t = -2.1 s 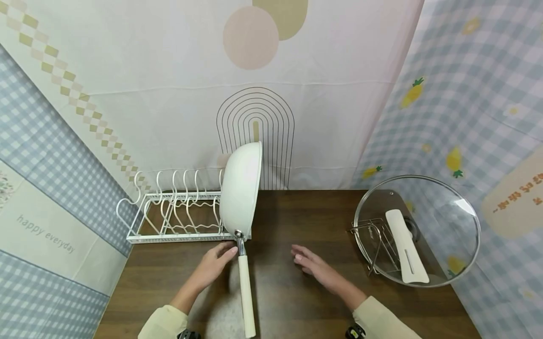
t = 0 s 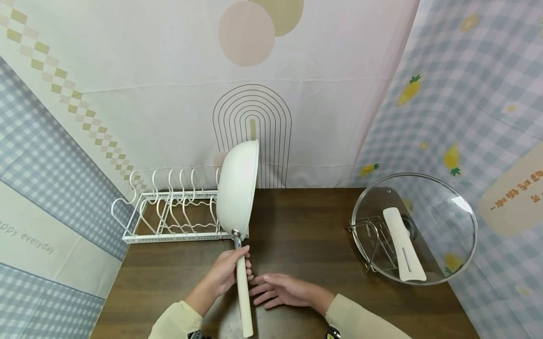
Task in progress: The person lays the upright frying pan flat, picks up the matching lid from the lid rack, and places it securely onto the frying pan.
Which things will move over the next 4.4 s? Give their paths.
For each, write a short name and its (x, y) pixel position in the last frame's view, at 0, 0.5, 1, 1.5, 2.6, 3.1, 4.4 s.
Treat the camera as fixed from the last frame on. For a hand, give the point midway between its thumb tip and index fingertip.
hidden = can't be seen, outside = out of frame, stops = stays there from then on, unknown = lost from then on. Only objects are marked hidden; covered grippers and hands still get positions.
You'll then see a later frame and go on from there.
right hand: (260, 279) (249, 286) (241, 291) (239, 292) (245, 290) stops

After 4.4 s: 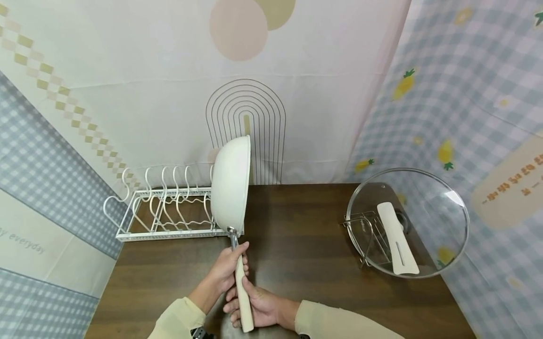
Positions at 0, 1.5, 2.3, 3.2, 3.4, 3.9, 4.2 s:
white frying pan with dark interior: (231, 190) (230, 187) (231, 184) (229, 178) (228, 177) (227, 172) (225, 169)
left hand: (249, 251) (250, 249) (251, 248) (250, 244) (250, 243) stops
right hand: (240, 286) (248, 286) (249, 285) (249, 282) stops

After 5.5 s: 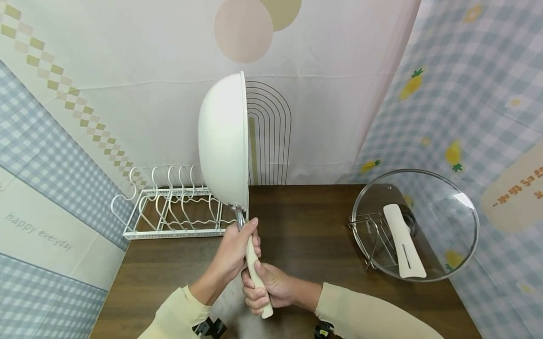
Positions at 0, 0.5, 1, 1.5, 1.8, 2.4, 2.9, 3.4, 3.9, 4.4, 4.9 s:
white frying pan with dark interior: (226, 148) (227, 143) (228, 145) (236, 147) (238, 152) (246, 156) (248, 161) (251, 164) (254, 169) (260, 170) (270, 175)
left hand: (258, 229) (263, 225) (264, 225) (267, 225) (267, 226) (270, 229) (272, 229) (272, 228) (273, 230) (277, 231) (281, 234)
right hand: (259, 272) (263, 271) (267, 272) (267, 275) (266, 278) (265, 281) (266, 282) (266, 283) (265, 291) (266, 292) (266, 296)

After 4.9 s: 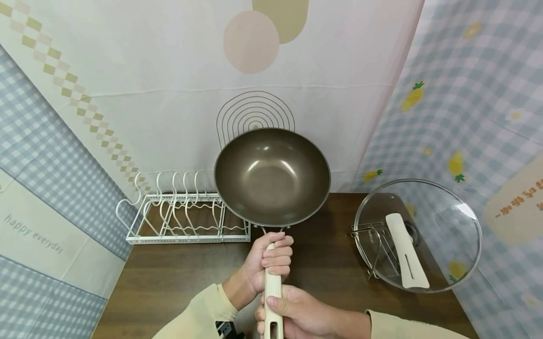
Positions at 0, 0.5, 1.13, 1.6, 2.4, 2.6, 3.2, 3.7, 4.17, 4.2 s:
right hand: (266, 302) (268, 301) (272, 304) (287, 293) (318, 225) (323, 215) (342, 180) (338, 164) (333, 157) (332, 157)

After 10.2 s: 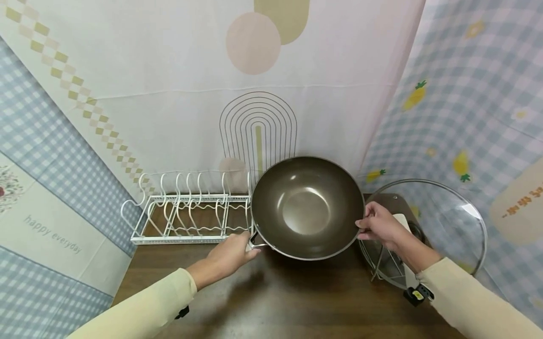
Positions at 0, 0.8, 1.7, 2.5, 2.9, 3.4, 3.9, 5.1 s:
white frying pan with dark interior: (305, 210) (302, 220) (299, 229) (299, 235) (299, 237) stops
left hand: (257, 248) (249, 244) (244, 249) (244, 253) (246, 257) stops
right hand: (361, 219) (356, 237) (348, 250) (347, 257) stops

